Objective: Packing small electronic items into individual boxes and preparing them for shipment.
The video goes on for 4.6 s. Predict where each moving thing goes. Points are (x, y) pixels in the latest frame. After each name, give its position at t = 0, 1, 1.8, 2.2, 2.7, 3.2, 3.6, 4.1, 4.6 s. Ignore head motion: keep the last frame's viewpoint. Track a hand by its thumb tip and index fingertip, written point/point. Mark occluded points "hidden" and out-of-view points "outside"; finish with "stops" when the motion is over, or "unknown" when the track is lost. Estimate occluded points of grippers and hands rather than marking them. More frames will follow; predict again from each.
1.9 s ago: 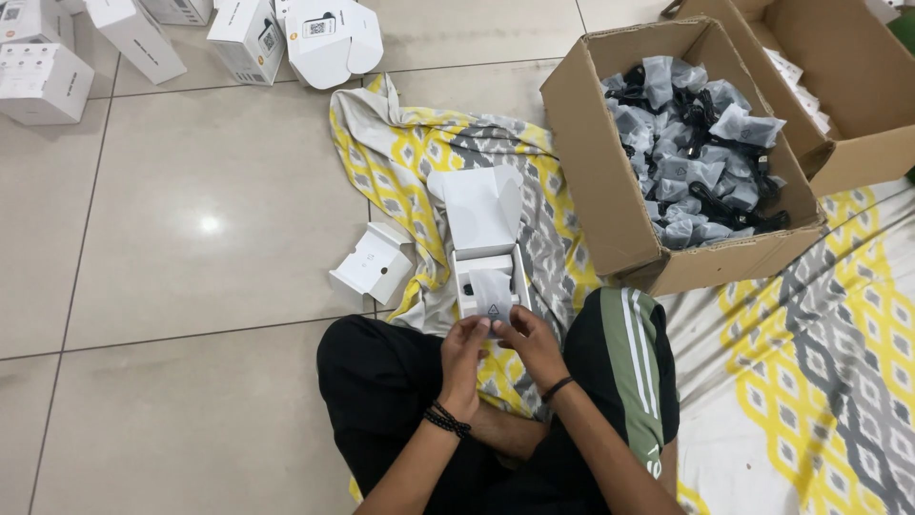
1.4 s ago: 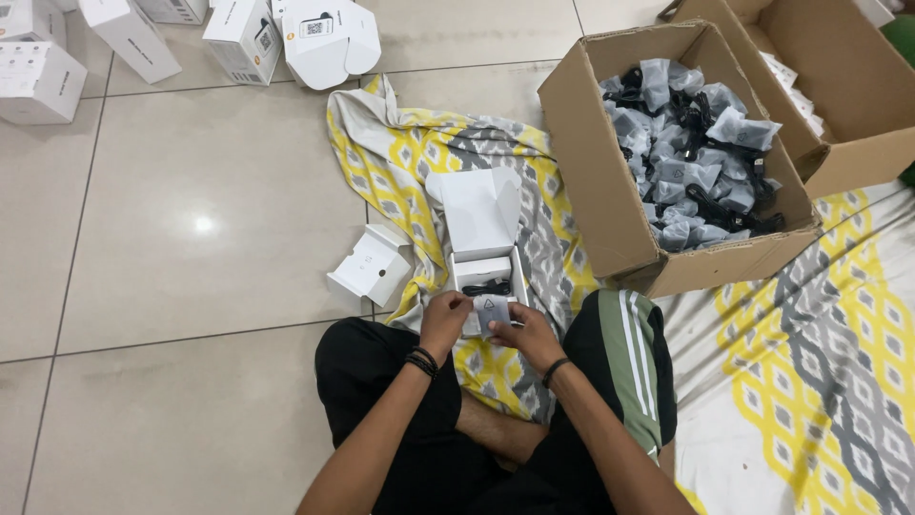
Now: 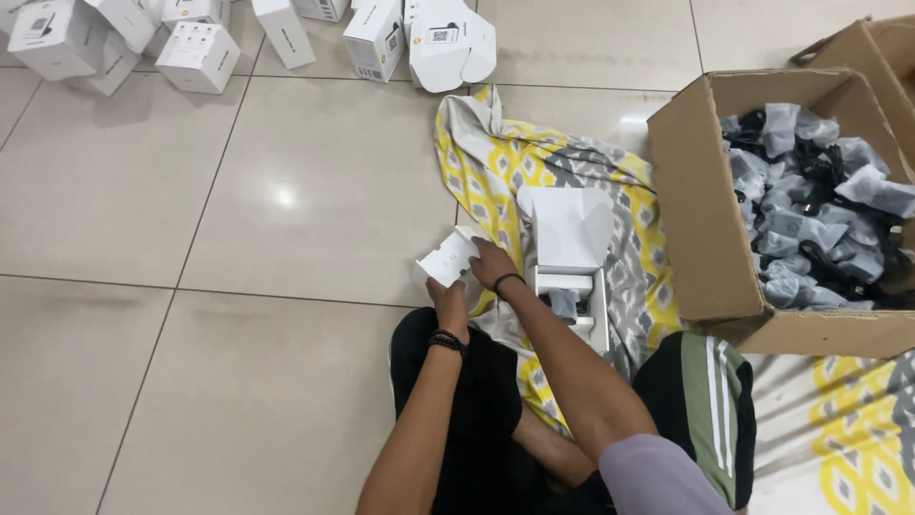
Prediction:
white product box: (569, 290) (569, 290) (566, 274) (559, 308) (565, 300) (580, 319) (604, 320) outside outside
white cardboard insert: (450, 260) (570, 300) (567, 284) hidden hidden hidden hidden hidden hidden
left hand: (460, 284)/(441, 270) (542, 326)/(534, 302) (509, 224)/(538, 236) (535, 286)/(519, 263) (531, 282)/(546, 274) (560, 296)/(556, 277) (603, 330)/(571, 286) outside (673, 313)/(670, 281)
right hand: (471, 258)/(475, 233) (597, 325)/(608, 299) (645, 251)/(612, 251) (603, 301)/(600, 282) (628, 312)/(608, 297) (640, 308)/(618, 298) (650, 339)/(663, 306) outside (810, 268)/(791, 260)

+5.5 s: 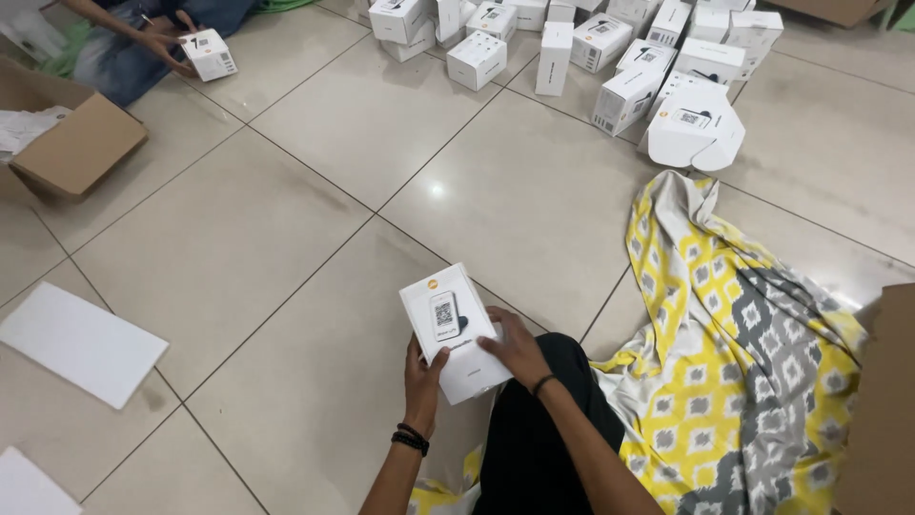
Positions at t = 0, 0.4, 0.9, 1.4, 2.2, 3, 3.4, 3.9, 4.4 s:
white product box: (453, 329) (651, 336) (730, 383) (725, 383) (704, 389) (693, 392) (712, 388) stops
white cardboard insert: hidden hidden hidden hidden (709, 404) (640, 294) (576, 296) (585, 309) (585, 309)
left hand: (444, 349)/(420, 328) (628, 392)/(604, 310) (668, 414)/(679, 374) (677, 408)/(689, 381) (684, 400)/(690, 388) (630, 303)/(610, 277) (608, 321)/(595, 281) (791, 440)/(805, 413) outside
right hand: (480, 340)/(489, 310) (687, 364)/(694, 344) (768, 460)/(792, 455) (674, 431)/(698, 409) (666, 451)/(677, 440) (667, 448)/(684, 426) (727, 457)/(746, 440) outside outside

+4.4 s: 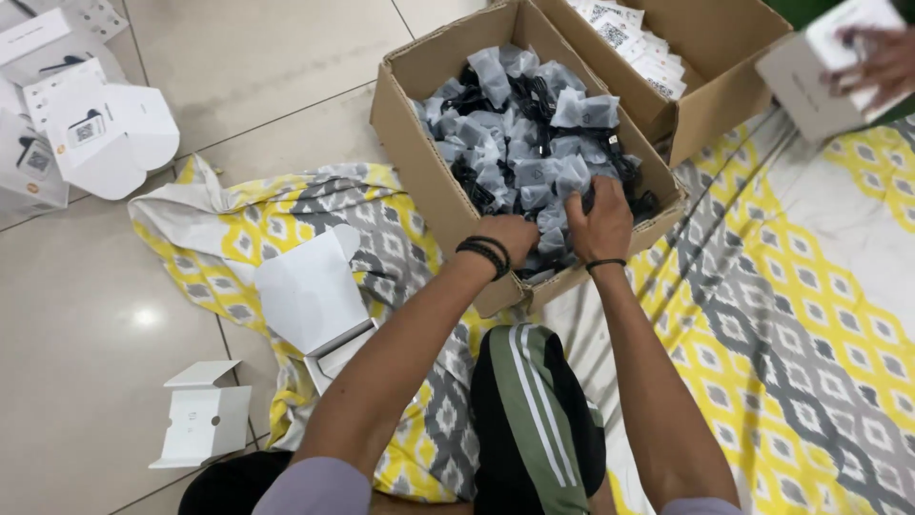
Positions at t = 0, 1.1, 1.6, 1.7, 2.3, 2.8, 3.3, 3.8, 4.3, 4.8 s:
white product box: (339, 343) (339, 343) (339, 343) (339, 343) (339, 343) (339, 343) (339, 343) (348, 345) (345, 354) (322, 379)
adapter in translucent pouch: (575, 179) (450, 316) (389, 380) (379, 395) (344, 412) (344, 396) (374, 383) (378, 346) (377, 344) (360, 366)
coiled black cable: hidden (363, 355) hidden hidden hidden hidden (346, 379) hidden hidden hidden
left hand: (526, 242)/(533, 237) (355, 365)/(354, 356) (372, 394)/(367, 380) (359, 393)/(360, 384) (333, 392)/(322, 405) (349, 411)/(344, 405) (344, 379)/(342, 380) (352, 398)/(334, 356) (347, 400)/(336, 356) (246, 444)/(187, 435)
right hand: (572, 195)/(587, 186) (458, 322)/(452, 320) (411, 378)/(412, 360) (405, 389)/(402, 367) (369, 428)/(368, 410) (368, 424)/(371, 398) (378, 390)/(385, 382) (378, 341)/(384, 347) (378, 332)/(385, 336) (286, 372)/(281, 351)

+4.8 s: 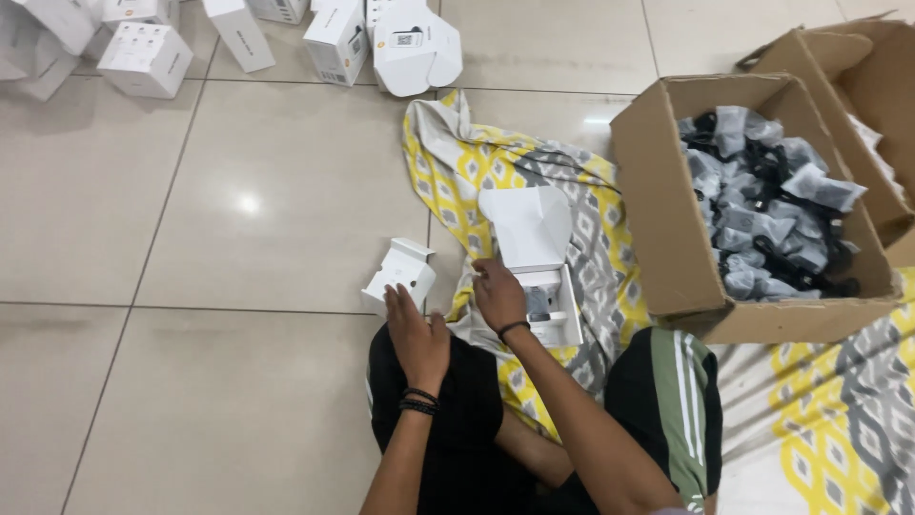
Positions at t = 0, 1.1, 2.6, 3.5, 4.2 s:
white cardboard insert: (400, 278) (535, 300) (543, 298) (544, 292) hidden
left hand: (441, 312)/(406, 282) (511, 322)/(508, 305) (564, 312)/(562, 269) (550, 302)/(554, 263) (506, 269)/(511, 271)
right hand: (478, 278)/(481, 260) (566, 308)/(574, 295) (563, 339)/(567, 311) (558, 309)/(572, 289) (610, 262)/(574, 267)

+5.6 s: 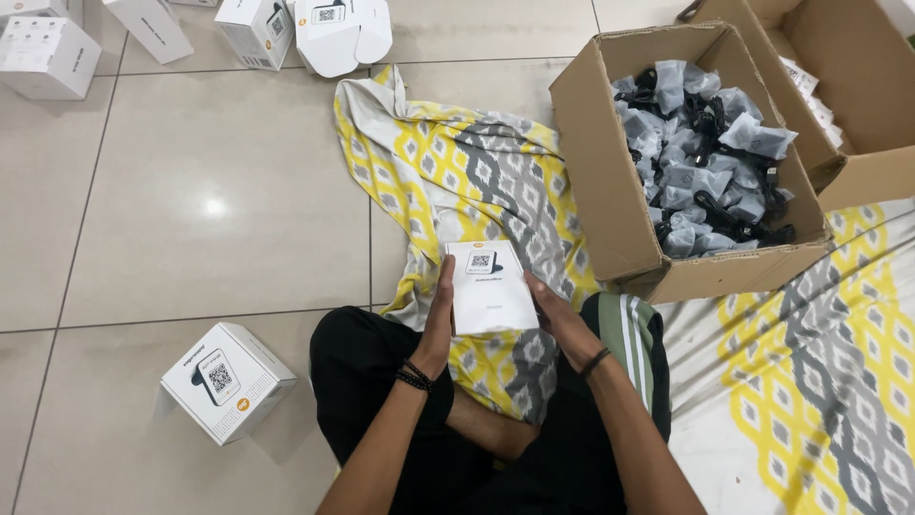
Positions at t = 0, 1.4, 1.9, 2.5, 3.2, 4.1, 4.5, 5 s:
white product box: (490, 288) (871, 292) outside outside outside outside hidden hidden
white product box: (227, 382) (227, 382) (227, 382) (227, 382) (250, 302) (499, 264) (494, 259) (487, 259)
left hand: (446, 279)/(448, 258) outside (849, 327)/(879, 299) (299, 387)/(269, 378) (199, 336)/(187, 322) (510, 339)/(512, 292) (476, 302)/(491, 280) (488, 211)/(478, 175)
right hand: (536, 284)/(528, 275) (900, 419)/(872, 361) (883, 326)/outside (356, 307)/(348, 285) (352, 295)/(343, 295) (531, 292)/(530, 290) (495, 324)/(499, 292) (491, 328)/(488, 320)

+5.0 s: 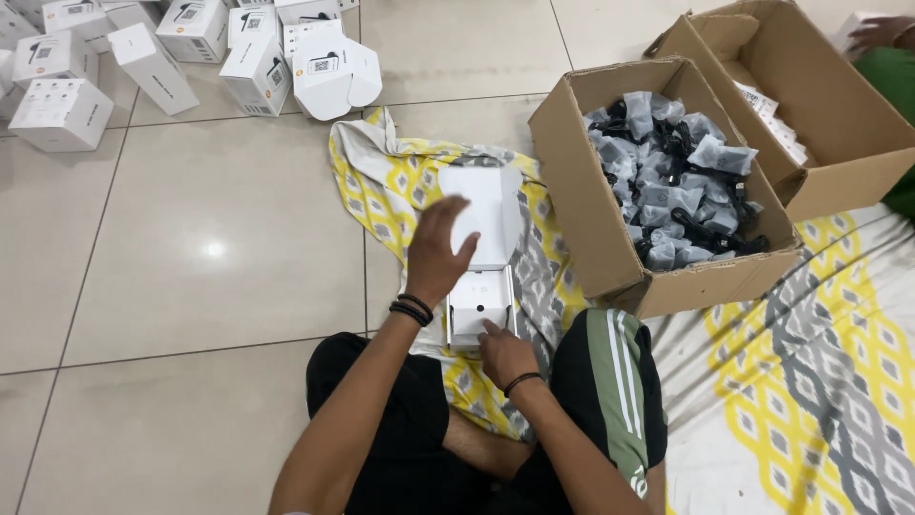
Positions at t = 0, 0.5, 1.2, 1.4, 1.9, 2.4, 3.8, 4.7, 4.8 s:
white cardboard insert: (479, 296) (494, 297) (366, 292) (355, 298) stops
adapter in translucent pouch: hidden hidden hidden hidden hidden (661, 231) (484, 312) (478, 290) (487, 292)
coiled black cable: hidden hidden hidden hidden (733, 234) (679, 289) (469, 305) (466, 292) hidden
left hand: (477, 236)/(466, 203) (483, 311)/(479, 284) (374, 298)/(342, 275) (422, 297)/(404, 266) (645, 247)/(650, 244) (655, 235)/(658, 211) (464, 318)/(466, 289) (428, 324)/(403, 292) (372, 327)/(336, 302)
right hand: (489, 351)/(486, 343) (494, 358)/(492, 356) (515, 318)/(517, 304) (639, 230)/(638, 227) (735, 237)/(747, 234) (707, 308)/(708, 304) (486, 310)/(491, 321) (471, 293)/(476, 275) (430, 282)/(428, 267)

